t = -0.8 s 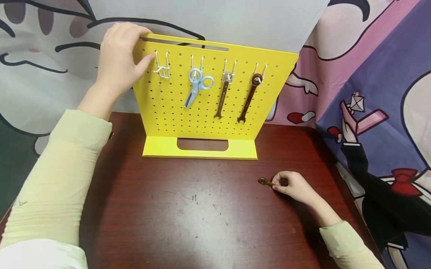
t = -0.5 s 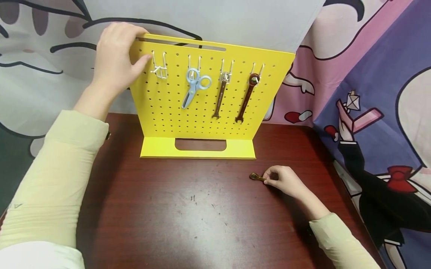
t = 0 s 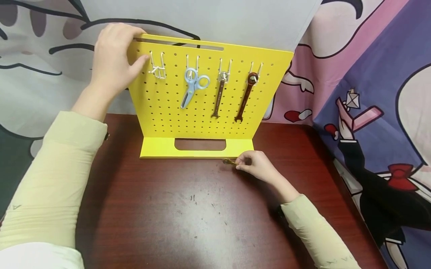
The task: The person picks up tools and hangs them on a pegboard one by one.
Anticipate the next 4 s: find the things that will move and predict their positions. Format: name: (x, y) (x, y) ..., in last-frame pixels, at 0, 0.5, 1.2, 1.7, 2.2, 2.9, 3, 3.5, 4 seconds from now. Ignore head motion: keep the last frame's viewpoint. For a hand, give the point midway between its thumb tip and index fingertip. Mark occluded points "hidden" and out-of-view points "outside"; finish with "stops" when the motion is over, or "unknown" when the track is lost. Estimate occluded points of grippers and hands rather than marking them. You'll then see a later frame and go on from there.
gold combination wrench: (238, 165) (214, 154) (186, 142) (174, 124) (165, 105) (164, 99) (164, 98) (162, 96) hidden
right hand: (237, 166) (211, 154) (179, 137) (167, 115) (158, 95) (158, 88) stops

